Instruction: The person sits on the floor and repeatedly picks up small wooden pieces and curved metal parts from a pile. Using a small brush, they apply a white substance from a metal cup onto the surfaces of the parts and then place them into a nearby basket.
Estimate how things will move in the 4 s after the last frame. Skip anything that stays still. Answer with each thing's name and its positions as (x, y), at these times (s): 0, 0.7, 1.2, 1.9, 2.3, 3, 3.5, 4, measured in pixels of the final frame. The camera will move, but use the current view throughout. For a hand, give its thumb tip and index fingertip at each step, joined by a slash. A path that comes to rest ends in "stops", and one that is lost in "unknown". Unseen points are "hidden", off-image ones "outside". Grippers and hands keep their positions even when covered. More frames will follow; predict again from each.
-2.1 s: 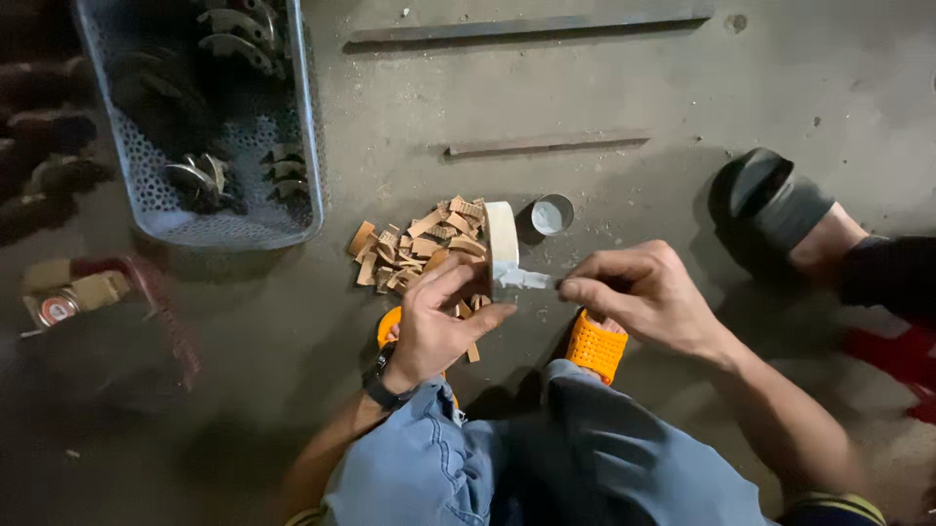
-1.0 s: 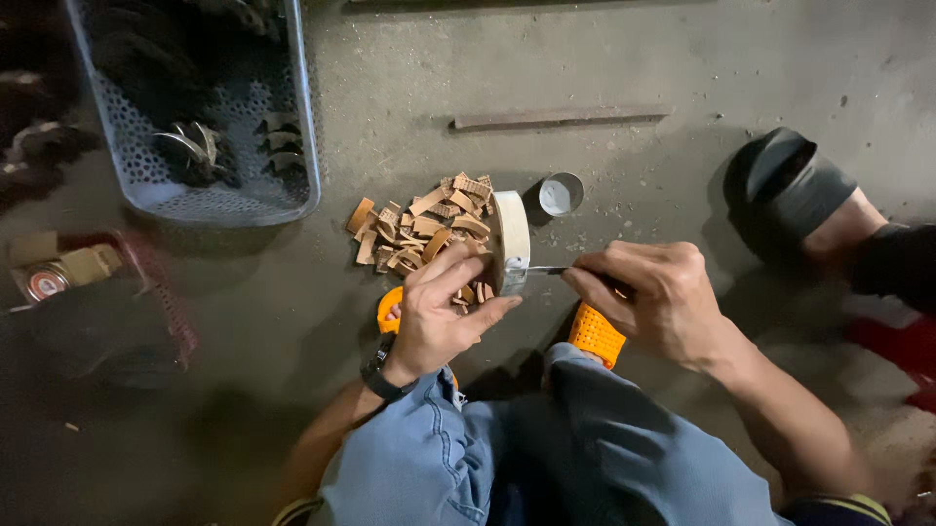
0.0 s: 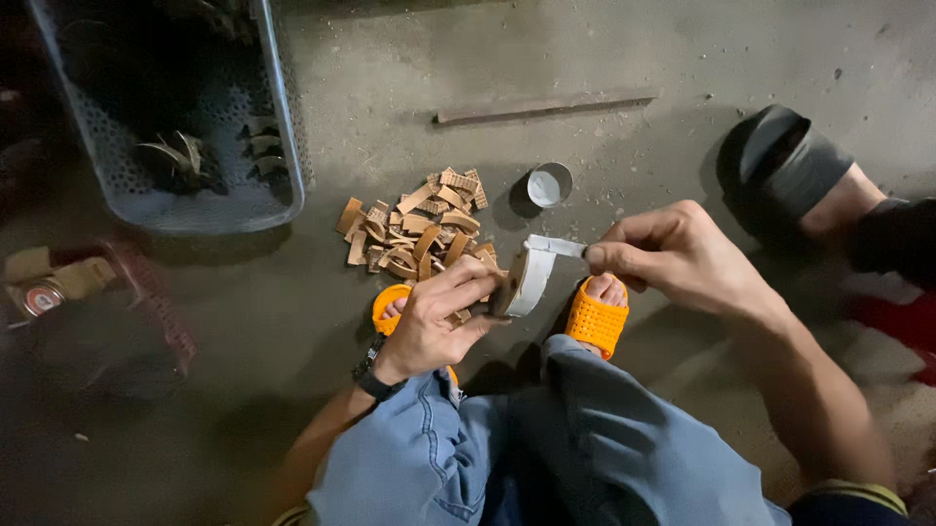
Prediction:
small black-handled glue spatula: (579, 250) (559, 258) (554, 271) (552, 270) (551, 263) (563, 271) (562, 255) (548, 260)
large curved metal brake shoe: (528, 278) (497, 246) (494, 244) (487, 240) (499, 251) (492, 248) (512, 261) (497, 249)
left hand: (510, 316)/(510, 294) (503, 298)/(493, 269) (502, 297)/(488, 272) (497, 294)/(484, 269) (500, 299)/(487, 282) (502, 301)/(488, 275) (504, 306)/(493, 286) (502, 303)/(491, 274)
right hand: (591, 256)/(602, 280) (568, 261)/(567, 276) (562, 272)/(567, 280) (562, 276)/(559, 276) (560, 265)/(560, 271) (570, 277)/(569, 283) (574, 257)/(570, 264) (556, 265)/(560, 279)

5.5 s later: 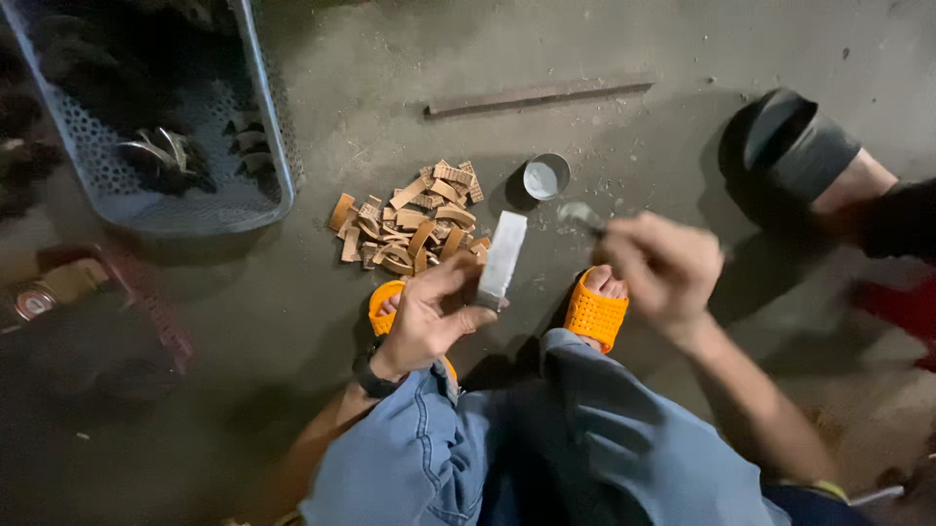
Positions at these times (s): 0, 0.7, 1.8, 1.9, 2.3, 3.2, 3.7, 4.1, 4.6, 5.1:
small black-handled glue spatula: (595, 228) (568, 236) (609, 224) (604, 214) (570, 186) (560, 213) (552, 218) (558, 216) (553, 207) (554, 205)
large curved metal brake shoe: (500, 259) (478, 193) outside stops
left hand: (506, 315)/(504, 290) (478, 242)/(469, 225) (588, 25)/(569, 23) (498, 78)/(480, 76) (358, 250)/(343, 278) (422, 246)/(418, 249) (479, 333)/(471, 335) (442, 253)/(435, 250) (448, 288)/(445, 284) (395, 291)/(392, 273)
right hand: (595, 243)/(587, 244) (578, 250)/(574, 244) (616, 233)/(614, 227) (611, 226)/(611, 221) (566, 192)/(574, 187) (555, 223)/(564, 216) (546, 228)/(554, 218) (554, 230)/(561, 221) (553, 220)/(561, 210) (551, 218)/(558, 210)

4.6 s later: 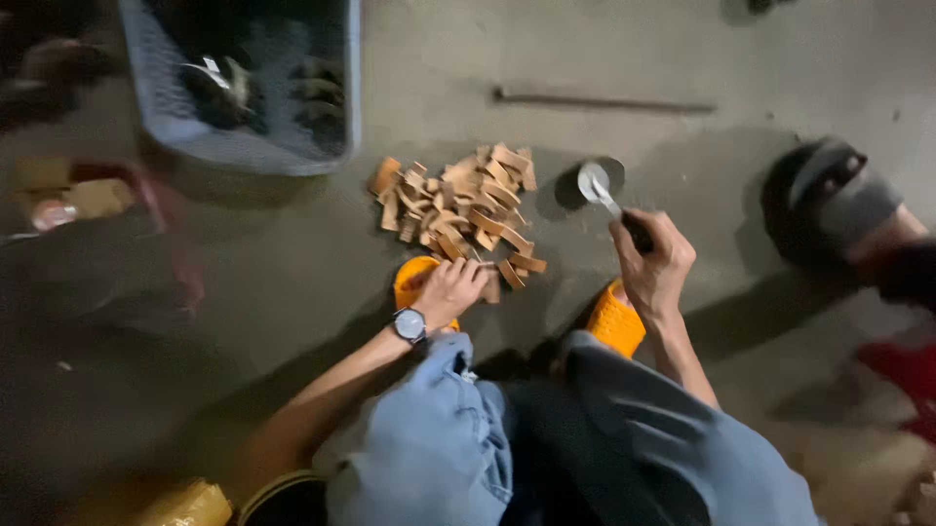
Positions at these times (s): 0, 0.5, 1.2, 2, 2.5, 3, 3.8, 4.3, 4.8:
small black-handled glue spatula: (617, 213) (614, 213) (623, 211) (639, 202) (687, 224) (634, 262) (641, 264) (641, 255) (656, 248)
small curved metal brake shoe: hidden hidden hidden (297, 113) (548, 222) (609, 215) (605, 213) (621, 218) (631, 243)
left hand: (483, 279)/(481, 274) (437, 271)/(439, 251) (279, 185)/(274, 181) (303, 118)/(300, 126) (534, 282)/(528, 249) (594, 276)/(568, 259) (584, 276)/(563, 265) (595, 276)/(579, 263) (586, 286)/(591, 273)
right hand: (613, 226)/(625, 218) (608, 225)/(618, 219) (622, 227)/(632, 220) (644, 213)/(649, 208) (701, 239)/(684, 252) (644, 264)/(642, 279) (655, 267)/(652, 272) (655, 263)/(655, 268) (672, 252)/(669, 263)

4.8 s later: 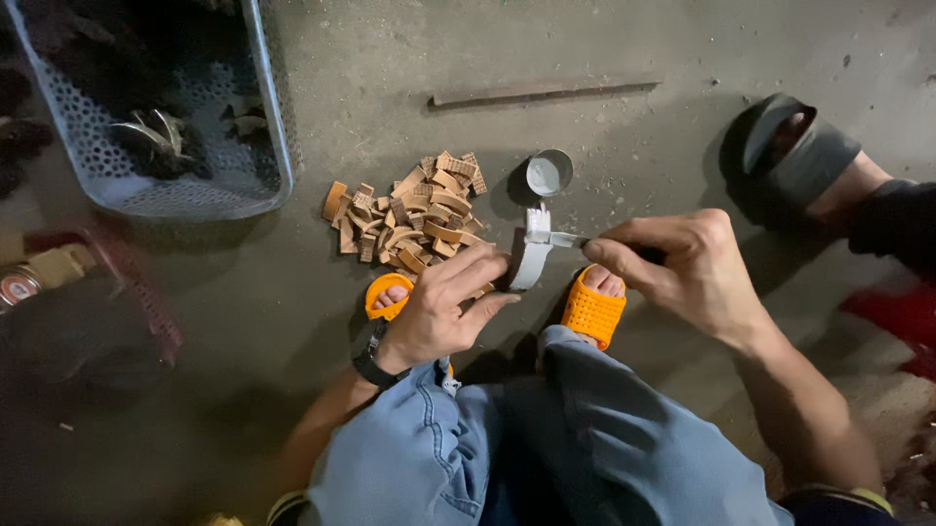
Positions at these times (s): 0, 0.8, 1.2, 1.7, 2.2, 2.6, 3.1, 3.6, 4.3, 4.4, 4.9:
small black-handled glue spatula: (579, 243) (574, 223) (590, 211) (608, 257) (617, 238) (579, 184) (548, 210) (560, 192) (567, 229) (556, 242) (542, 261)
small curved metal brake shoe: (532, 251) (525, 247) (541, 148) outside outside outside outside outside outside outside hidden
left hand: (516, 292)/(519, 278) (524, 299)/(522, 277) (511, 191)/(503, 180) outside (616, 20)/(603, 15) (359, 185)/(352, 171) (300, 249)/(299, 242) (280, 136)/(270, 143) (501, 286)/(488, 262) (510, 289)/(493, 265) (507, 290)/(487, 278)
right hand: (594, 245)/(595, 256) (595, 216)/(581, 212) (597, 228)/(594, 222) (613, 269)/(604, 267) (621, 240)/(615, 241) (580, 193)/(584, 186) (545, 221)/(552, 214) (561, 206)/(567, 197) (575, 230)/(578, 257) (565, 245)/(571, 268) (543, 267)/(551, 276)

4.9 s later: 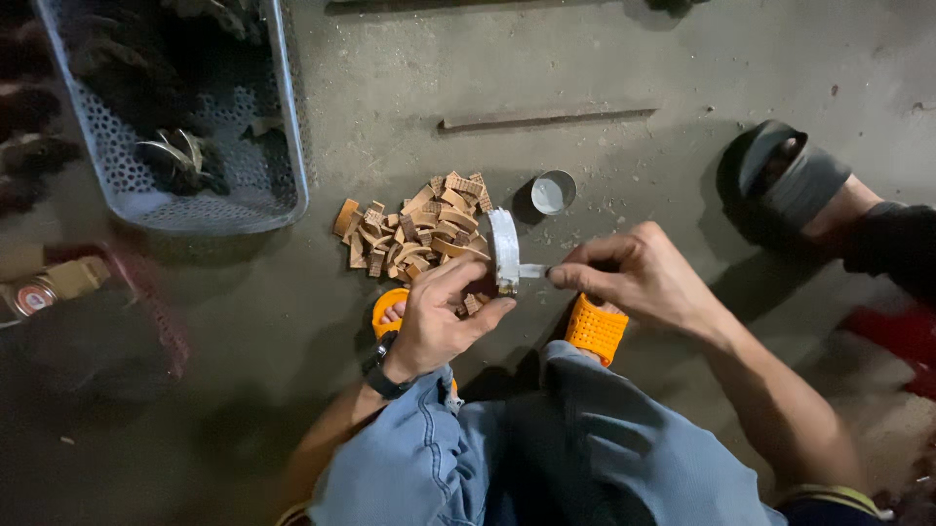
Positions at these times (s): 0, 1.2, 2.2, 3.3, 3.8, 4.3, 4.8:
small black-handled glue spatula: (550, 272) (551, 262) (550, 270) (572, 266) (599, 262) (588, 269) (559, 292)
small curved metal brake shoe: (505, 250) (496, 251) (502, 256) (528, 276) (532, 287) (521, 269) (514, 260)
left hand: (517, 298)/(498, 287) (513, 297)/(491, 289) (511, 300)/(492, 288) (515, 315)/(511, 302) (517, 324)/(519, 309) (517, 313)/(514, 299) (517, 308)/(508, 292)
right hand: (551, 277)/(558, 286) (563, 273)/(566, 277) (562, 275)/(562, 281) (579, 270)/(583, 282) (595, 269)/(598, 290) (589, 275)/(589, 283) (568, 294)/(569, 300)

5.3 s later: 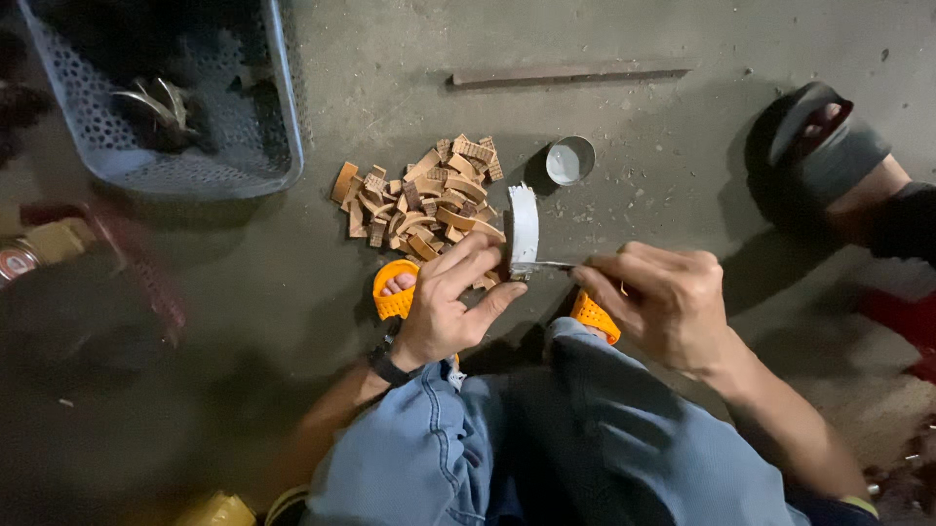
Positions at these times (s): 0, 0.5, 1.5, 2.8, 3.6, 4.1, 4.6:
small black-handled glue spatula: (567, 266) (595, 241) (568, 253) (705, 181) (641, 255) (626, 216) (585, 172)
small curved metal brake shoe: (522, 231) (544, 258) (524, 228) (525, 218) outside hidden hidden
left hand: (522, 282)/(510, 272) (528, 295)/(529, 284) (525, 273)/(517, 261) (518, 262)/(511, 251) outside (499, 176)/(523, 114) (570, 188)/(567, 121)
right hand: (582, 268)/(582, 276) (602, 246)/(608, 259) (576, 259)/(577, 268) (696, 189)/(664, 228) (644, 261)/(638, 282) (623, 221)/(628, 202) (597, 176)/(600, 189)

